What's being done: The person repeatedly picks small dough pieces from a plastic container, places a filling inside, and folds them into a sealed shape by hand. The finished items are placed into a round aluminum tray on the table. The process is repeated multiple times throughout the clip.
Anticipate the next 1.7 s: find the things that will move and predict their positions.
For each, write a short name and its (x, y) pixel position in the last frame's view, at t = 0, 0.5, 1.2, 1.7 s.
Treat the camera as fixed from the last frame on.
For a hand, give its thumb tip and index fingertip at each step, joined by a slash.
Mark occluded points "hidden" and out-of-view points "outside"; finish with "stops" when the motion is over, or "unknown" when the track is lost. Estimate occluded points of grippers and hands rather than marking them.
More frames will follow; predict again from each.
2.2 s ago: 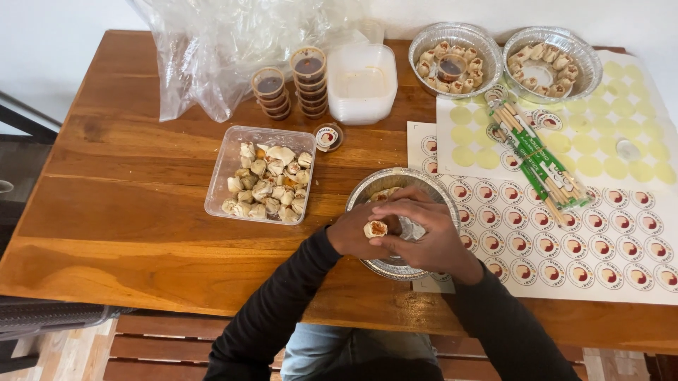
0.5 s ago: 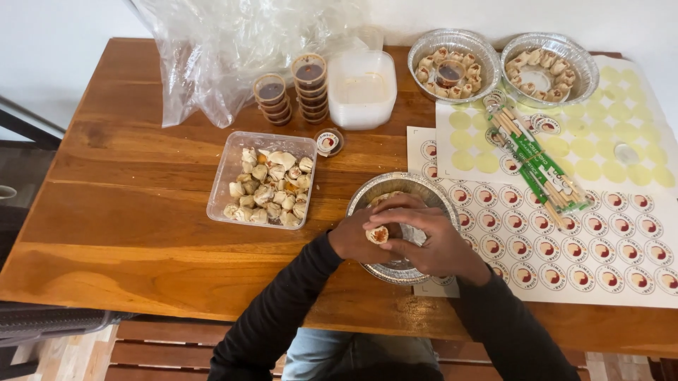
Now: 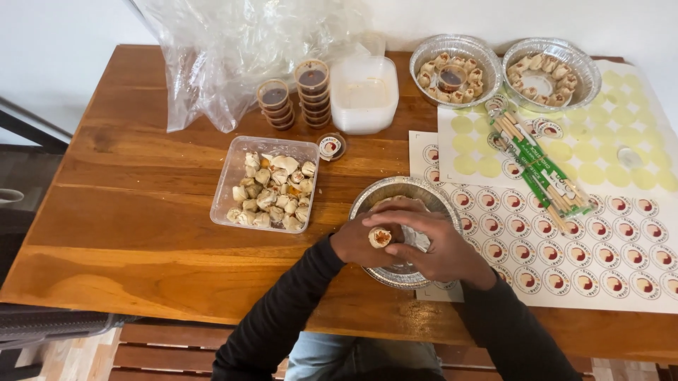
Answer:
left hand: (400, 258)/(395, 246) (407, 260)/(404, 248) (408, 263)/(406, 247) (426, 233)/(428, 210)

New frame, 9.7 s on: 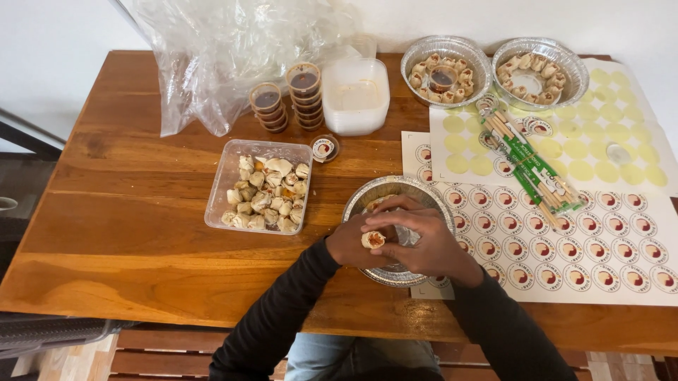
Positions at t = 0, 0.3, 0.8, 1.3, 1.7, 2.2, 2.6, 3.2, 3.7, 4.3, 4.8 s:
open-topped dumpling with orange filling: (373, 239) (374, 239) (371, 238) (372, 240) (372, 243) (373, 242) (372, 241) (368, 242) (371, 242) (418, 182) (402, 197)
left hand: (400, 261)/(397, 249) (408, 258)/(407, 241) (397, 258)/(397, 239) (400, 258)/(401, 242) (408, 253)/(413, 233) (405, 263)/(399, 248) (404, 256)/(408, 236) (402, 255)/(403, 238) (401, 255)/(398, 240) (395, 198)/(388, 204) (407, 208)/(400, 190)
right hand: (375, 250)/(366, 220) (377, 251)/(361, 223) (368, 252)/(365, 218) (374, 251)/(362, 229) (371, 258)/(363, 224) (374, 254)/(366, 228) (374, 258)/(363, 225) (372, 256)/(362, 225) (371, 253)/(363, 225) (422, 192)/(418, 165) (412, 198)/(402, 182)

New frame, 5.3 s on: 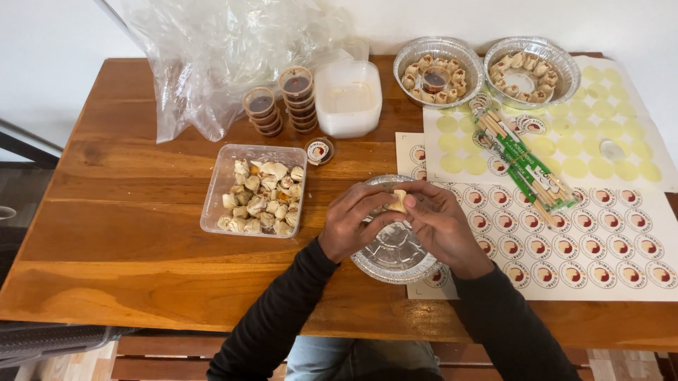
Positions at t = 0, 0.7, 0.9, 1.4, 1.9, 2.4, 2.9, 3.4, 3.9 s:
open-topped dumpling with orange filling: (397, 201) (396, 203) (395, 203) (408, 185) (395, 203) stops
left hand: (404, 211)/(397, 198) (406, 214)/(398, 198) (406, 213)/(398, 197) (363, 190)/(333, 138) (403, 214)/(397, 193) (398, 212)/(399, 195) stops
right hand: (407, 199)/(394, 187) (404, 200)/(395, 189) (405, 200)/(396, 189) (415, 185)/(410, 164) (400, 201)/(394, 184) stops

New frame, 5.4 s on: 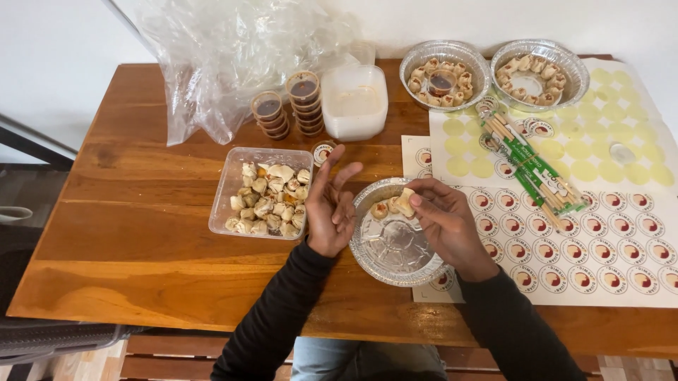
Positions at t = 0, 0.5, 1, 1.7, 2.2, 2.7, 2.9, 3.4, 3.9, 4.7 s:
open-topped dumpling with orange filling: (406, 201) (404, 203) (402, 197) (400, 194) (392, 195) (392, 195) (395, 198) (400, 195) stops
left hand: (325, 168)/(340, 148) (326, 166)/(351, 170) (390, 193)/(396, 188) (401, 208)/(398, 181) (397, 202)/(391, 182) (397, 202)/(390, 188) (398, 202)/(393, 191) (389, 193)/(389, 184) (395, 197)/(393, 191) (394, 202)/(396, 197)
right hand: (414, 199)/(407, 185) (413, 199)/(406, 186) (407, 202)/(408, 183) (404, 209)/(414, 177) (401, 205)/(403, 188) (396, 207)/(402, 187) (393, 207)/(399, 183) (405, 204)/(405, 184) stops

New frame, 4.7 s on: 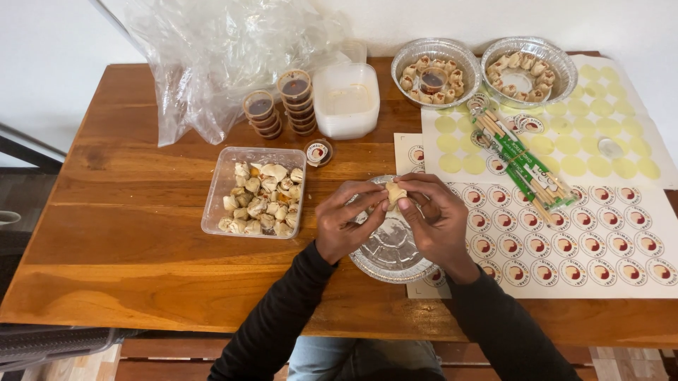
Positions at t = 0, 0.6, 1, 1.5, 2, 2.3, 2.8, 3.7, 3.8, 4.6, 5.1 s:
open-topped dumpling with orange filling: (395, 194) (397, 192) (398, 193) (392, 200) (365, 245) (359, 249) (363, 244) stops
left hand: (387, 199)/(389, 195) (383, 194)/(383, 188) (386, 196)/(384, 186) (388, 199)/(384, 190) (389, 251)/(380, 246) (396, 256)/(386, 249) (403, 258)/(394, 250) (334, 249)/(327, 229) (343, 252)/(344, 230) (402, 257)/(408, 236) (397, 257)/(401, 246)
right hand: (400, 199)/(400, 184) (404, 199)/(401, 181) (405, 199)/(402, 182) (400, 204)/(394, 187) (368, 250)/(365, 240) (355, 261)/(351, 251) (357, 256)/(356, 229) (361, 256)/(356, 220) (362, 256)/(354, 219) (367, 253)/(355, 225) (363, 259)/(355, 220)

